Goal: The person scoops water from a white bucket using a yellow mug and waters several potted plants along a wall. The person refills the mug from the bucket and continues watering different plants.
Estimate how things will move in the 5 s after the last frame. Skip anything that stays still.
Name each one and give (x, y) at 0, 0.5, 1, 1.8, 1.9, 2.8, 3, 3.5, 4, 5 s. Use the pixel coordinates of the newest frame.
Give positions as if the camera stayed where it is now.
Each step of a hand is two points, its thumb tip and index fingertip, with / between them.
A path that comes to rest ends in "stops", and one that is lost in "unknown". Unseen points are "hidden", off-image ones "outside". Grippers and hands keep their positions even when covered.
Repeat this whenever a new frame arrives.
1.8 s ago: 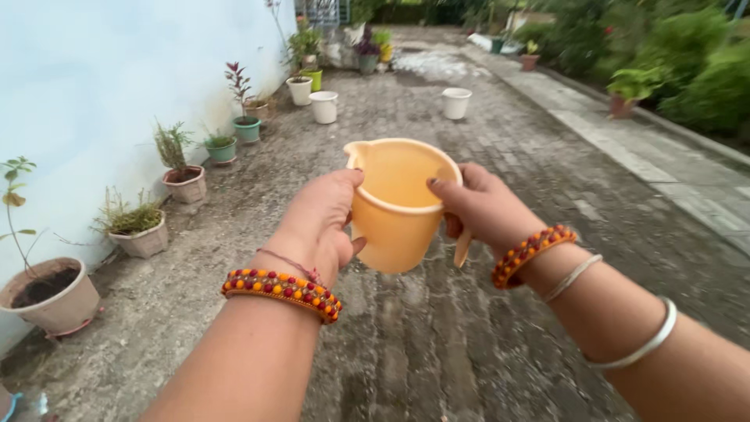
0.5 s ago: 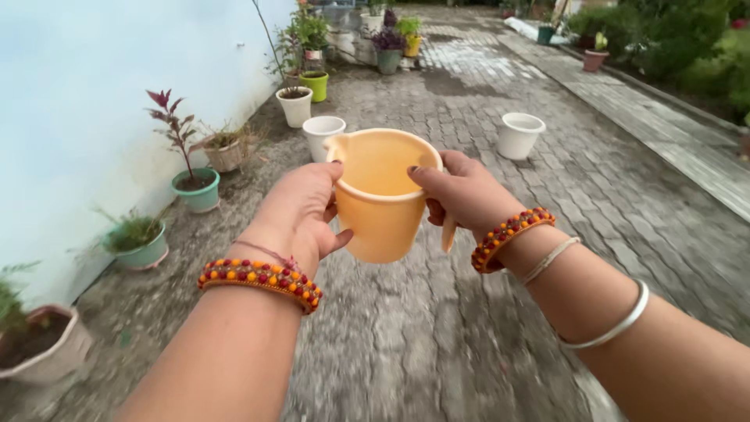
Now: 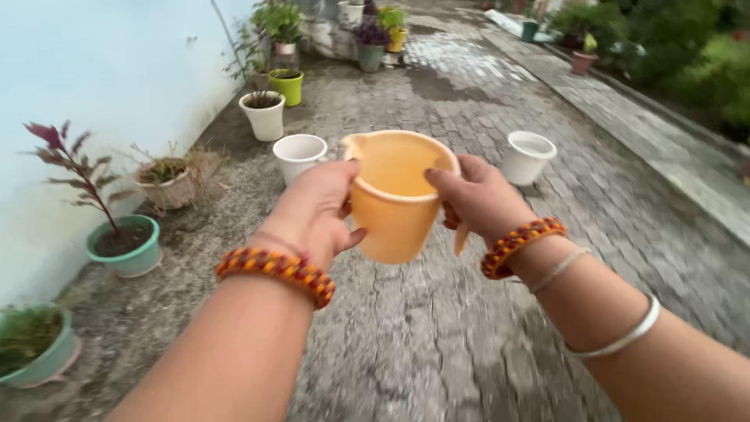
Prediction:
yellow plastic mug: (398, 196) (397, 199) (408, 182) (349, 246) (347, 258) (310, 243) (303, 253) (270, 282) outside hidden
white plastic bucket: (300, 156) (300, 156) (300, 156) (293, 301) (293, 303) (332, 286) (333, 297) (341, 263) outside hidden
left hand: (359, 164)/(363, 164) (356, 168)/(361, 170) (353, 171)/(363, 169) (275, 336)/(272, 349) (271, 347)/(262, 361) (256, 235)/(244, 223) (263, 238)/(256, 228) (196, 189)/(198, 190) unknown
right hand: (429, 170)/(427, 173) (430, 166)/(422, 180) (442, 168)/(432, 170) (363, 232)/(361, 212) (367, 250)/(361, 221) (339, 283)/(300, 240) (339, 314)/(288, 274) (311, 344)/(250, 332) outside unknown

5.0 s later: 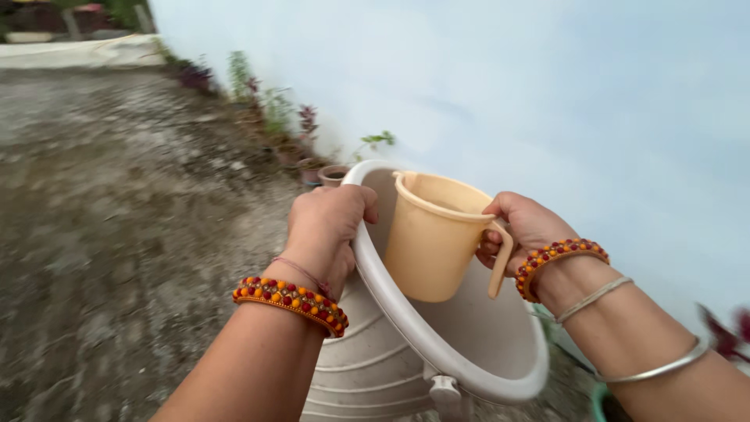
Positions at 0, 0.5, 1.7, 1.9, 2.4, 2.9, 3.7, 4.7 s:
yellow plastic mug: (435, 236) (408, 244) (419, 239) (407, 251) (417, 255) (398, 254) (411, 243) (415, 283)
white plastic bucket: (410, 307) (395, 325) (379, 335) (363, 335) (354, 317) (347, 327) (360, 342) (367, 354)
left hand: (371, 210)/(363, 201) (334, 218)/(325, 207) (314, 195)/(299, 185) (292, 192)/(280, 184) (266, 207)/(261, 188) (218, 233)/(214, 201) (202, 283)/(205, 253) (227, 292)/(226, 283)
right hand: (487, 210)/(496, 217) (460, 205)/(470, 216) (482, 192)/(499, 206) (475, 203)/(489, 214) (480, 213)/(491, 223) (458, 206)/(470, 219) (475, 197)/(484, 207) (470, 240)/(485, 249)

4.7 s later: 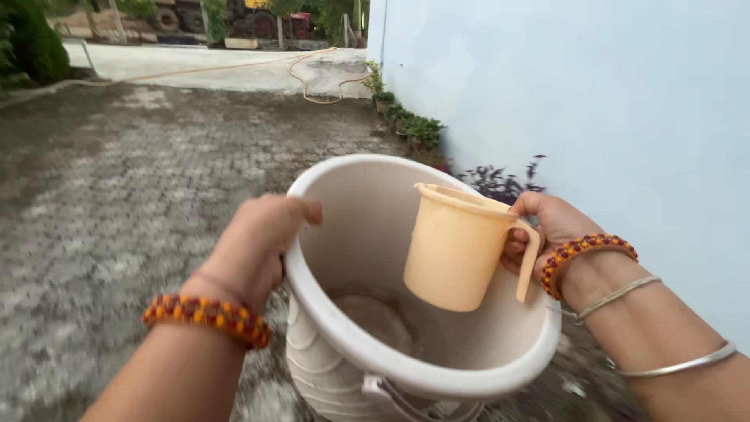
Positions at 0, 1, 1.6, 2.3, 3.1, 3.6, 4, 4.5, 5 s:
yellow plastic mug: (458, 246) (448, 221) (449, 220) (452, 222) (427, 179) (450, 242) (466, 266) (453, 292) (420, 193)
white plastic bucket: (410, 295) (399, 262) (398, 253) (407, 238) (380, 160) (406, 214) (425, 240) (442, 286) (380, 207)
left hand: (316, 211)/(316, 214) (320, 192)/(313, 199) (330, 200)/(325, 201) (348, 207)/(349, 198) (354, 130)/(356, 133) (383, 191)/(384, 195) (404, 222)/(412, 225) (439, 270)/(439, 266) (392, 185)/(411, 189)
right hand: (511, 214)/(523, 221) (497, 194)/(506, 199) (496, 201)/(502, 210) (494, 204)/(497, 207) (463, 170)/(464, 174) (481, 247)/(480, 247) (485, 277)/(483, 277) (459, 299)/(462, 306) (434, 193)/(436, 194)

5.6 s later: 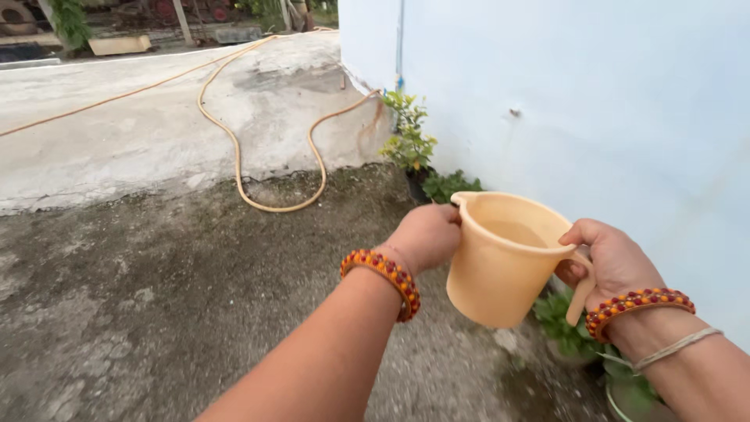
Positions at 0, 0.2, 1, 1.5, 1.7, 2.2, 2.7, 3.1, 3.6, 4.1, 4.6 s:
yellow plastic mug: (504, 258) (511, 250) (564, 173) (648, 175) (624, 147) (558, 116) (556, 132) (562, 144) (574, 144) stops
left hand: (455, 231)/(462, 228) (464, 209)/(470, 209) (511, 137)/(527, 126) (561, 144)/(594, 126) (536, 124)/(568, 107) (492, 98)/(506, 87) (508, 109)/(517, 106) (522, 126)/(531, 125) (535, 132)/(546, 126) (542, 132)/(558, 124) (538, 135)/(561, 127)
right hand: (569, 234)/(576, 242) (578, 221)/(592, 227) (645, 112)/(646, 136) (736, 118)/(742, 133) (696, 93)/(706, 107) (601, 77)/(603, 82) (595, 99)/(599, 105) (599, 113)/(599, 120) (613, 111)/(613, 119) stops

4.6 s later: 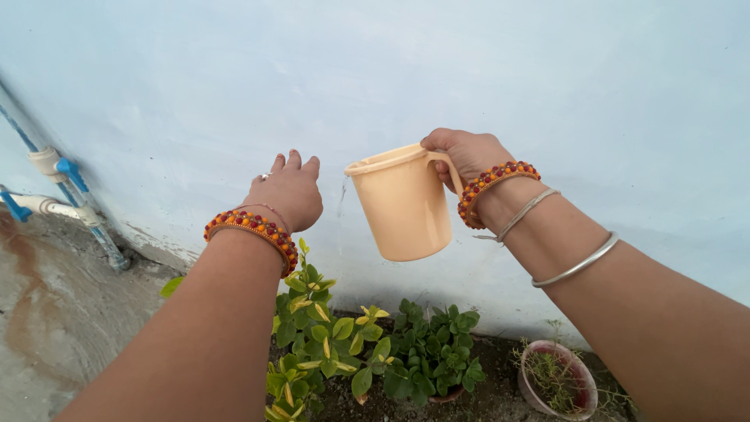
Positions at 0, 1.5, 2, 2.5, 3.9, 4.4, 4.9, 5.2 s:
yellow plastic mug: (401, 203) (470, 228) (458, 221) (463, 234) (467, 236) (490, 237) (505, 250) (511, 260)
left hand: (299, 191)/(312, 159) (394, 198)/(388, 176) (396, 204)/(389, 175) (383, 226)/(388, 190) (394, 229)/(395, 198) (409, 224)/(411, 194) (426, 238)/(429, 205) (427, 243)/(433, 214)
right hand: (427, 140)/(431, 152) (514, 179)/(514, 192) (494, 176)/(495, 188) (491, 193)/(496, 206) (502, 201)/(501, 216) (541, 205)/(541, 217) (542, 214)/(544, 227) (544, 224)/(545, 239)

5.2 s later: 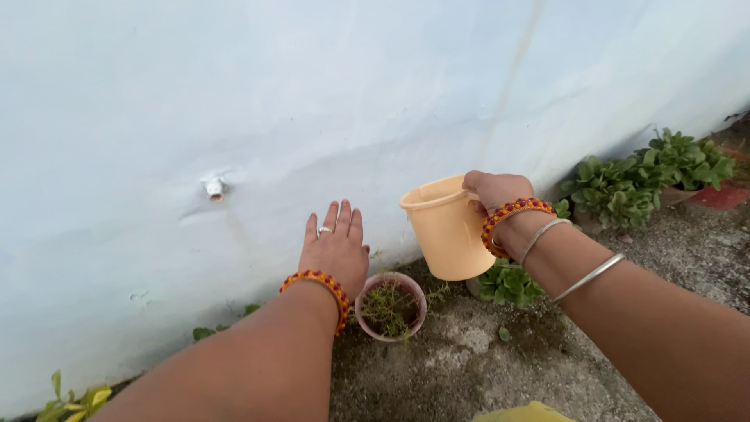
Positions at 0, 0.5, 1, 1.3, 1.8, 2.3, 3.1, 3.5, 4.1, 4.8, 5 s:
yellow plastic mug: (450, 227) (442, 233) (442, 226) (448, 226) (464, 234) (458, 246) (510, 222) (567, 179) (557, 167) (547, 175) (547, 176)
left hand: (364, 247)/(355, 211) (363, 247)/(358, 210) (362, 247)/(360, 213) (362, 244)/(362, 210) (370, 245)/(371, 211) (373, 247)/(377, 212) (436, 224)/(438, 191) (492, 172)/(486, 146) (500, 163)/(488, 142) (490, 180)/(485, 159) (488, 181)/(486, 159)
right hand: (468, 180)/(474, 194) (455, 183)/(463, 196) (458, 174)/(464, 189) (462, 173)/(469, 189) (480, 182)/(487, 195) (477, 193)/(480, 204) (552, 172)/(551, 186) (599, 131)/(602, 144) (580, 126)/(580, 138) (566, 139)/(567, 149) (565, 141)/(566, 151)

